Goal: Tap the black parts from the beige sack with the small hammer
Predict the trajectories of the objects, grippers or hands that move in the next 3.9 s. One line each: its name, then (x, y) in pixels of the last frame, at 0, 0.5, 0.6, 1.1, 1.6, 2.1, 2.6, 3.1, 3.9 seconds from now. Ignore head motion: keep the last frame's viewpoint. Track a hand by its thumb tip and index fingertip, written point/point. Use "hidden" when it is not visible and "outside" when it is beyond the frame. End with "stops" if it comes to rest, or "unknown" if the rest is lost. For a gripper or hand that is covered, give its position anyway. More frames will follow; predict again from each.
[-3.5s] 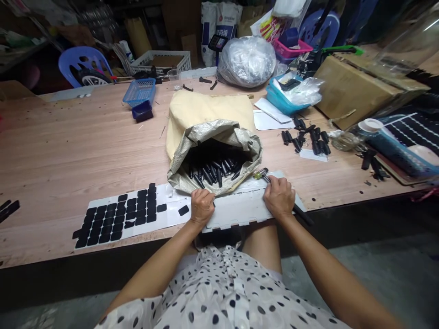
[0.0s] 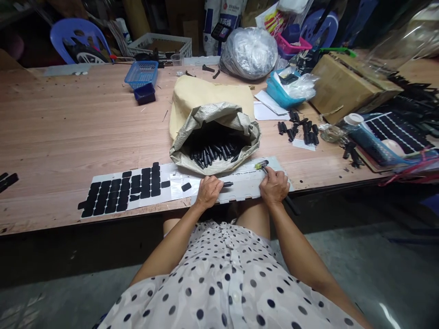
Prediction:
small hammer: (273, 184) (272, 183) (272, 183) (271, 184) (271, 183) (271, 183) (261, 188) (248, 196) (275, 183)
left hand: (221, 181)/(221, 189) (229, 222)/(227, 220) (226, 220)/(224, 220) (221, 206)/(224, 206) (198, 162)/(194, 164) (222, 185)/(221, 183) (223, 186)/(224, 183) stops
right hand: (267, 175)/(264, 168) (266, 175)/(264, 168) (266, 175)/(264, 168) (264, 174)/(262, 168) (264, 175)/(261, 168) (265, 175)/(262, 168) (258, 182)/(252, 172) (244, 190)/(236, 181) (267, 174)/(261, 167)

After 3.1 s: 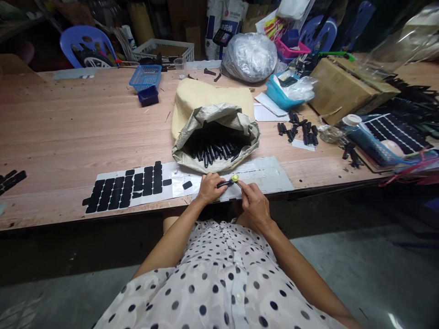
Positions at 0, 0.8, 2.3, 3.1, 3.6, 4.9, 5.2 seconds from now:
small hammer: (248, 196) (275, 184) (273, 181) (272, 180) (272, 181) (248, 193) (277, 181)
black plastic part: hidden hidden hidden (216, 178) (227, 182) stops
left hand: (225, 186)/(226, 184) (225, 184)/(226, 183) (220, 215)/(223, 215) (218, 179)/(218, 176) (224, 185)/(225, 180) (226, 185)/(227, 181) (224, 181)/(227, 181)
right hand: (245, 189)/(237, 181) (267, 175)/(262, 168) (265, 172)/(262, 166) (264, 172)/(262, 166) (264, 172)/(262, 166) (244, 186)/(236, 178) (269, 172)/(265, 165)

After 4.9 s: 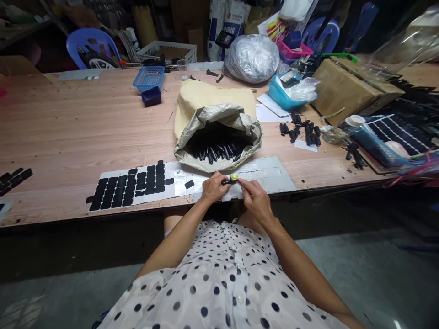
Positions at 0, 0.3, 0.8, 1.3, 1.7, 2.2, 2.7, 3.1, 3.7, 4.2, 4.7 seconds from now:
small hammer: (250, 193) (278, 181) (276, 180) (276, 180) (277, 180) (276, 181) (276, 180) (275, 180) (276, 180) (253, 189) (249, 189)
black plastic part: hidden hidden hidden hidden hidden hidden hidden (225, 161) (226, 179) stops
left hand: (228, 184)/(228, 181) (226, 181)/(228, 181) (223, 178)/(225, 183) (212, 214)/(213, 214) (226, 217)/(230, 219) (246, 172)/(243, 169) (235, 158)/(236, 158) (229, 164)/(227, 165) (226, 182)/(228, 178) stops
right hand: (245, 185)/(237, 178) (270, 172)/(266, 165) (269, 171)/(267, 165) (269, 171)/(267, 165) (269, 171)/(267, 165) (268, 172)/(265, 165) (268, 171)/(265, 165) (267, 171)/(265, 165) (268, 172)/(265, 164) (248, 183)/(240, 176) (243, 184)/(235, 176)

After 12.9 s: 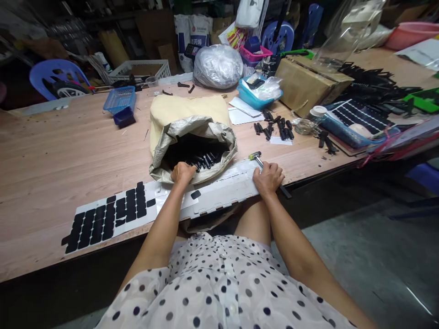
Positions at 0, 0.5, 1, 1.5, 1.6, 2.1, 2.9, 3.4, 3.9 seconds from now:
small hammer: (268, 175) (268, 174) (269, 174) (269, 174) (270, 174) (269, 174) (247, 198) (239, 204) (239, 204)
left hand: (194, 167)/(192, 171) (197, 168)/(192, 169) (209, 190)/(208, 188) (212, 195)/(213, 189) (212, 195)/(213, 188) (211, 194)/(214, 189) (214, 193)/(215, 189) stops
right hand: (259, 168)/(261, 165) (258, 169)/(261, 166) (259, 169)/(261, 166) (260, 169)/(263, 165) (260, 169)/(263, 165) (262, 169)/(262, 168) (241, 196)/(235, 189) (233, 201)/(227, 193) (232, 199)/(225, 189)

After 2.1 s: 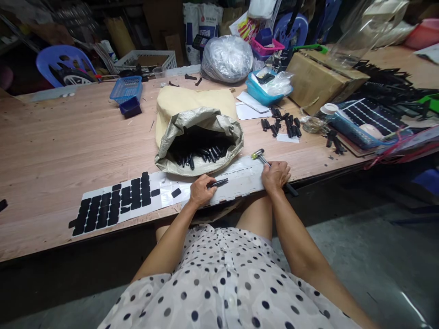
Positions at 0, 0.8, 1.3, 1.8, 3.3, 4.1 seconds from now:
small hammer: (274, 172) (250, 193) (242, 200) (242, 199) (246, 194) (276, 176)
right hand: (267, 166)/(266, 165) (244, 191)/(239, 184) (236, 196)/(230, 188) (236, 193)/(229, 183) (239, 189)/(230, 180) (269, 169)/(263, 162)

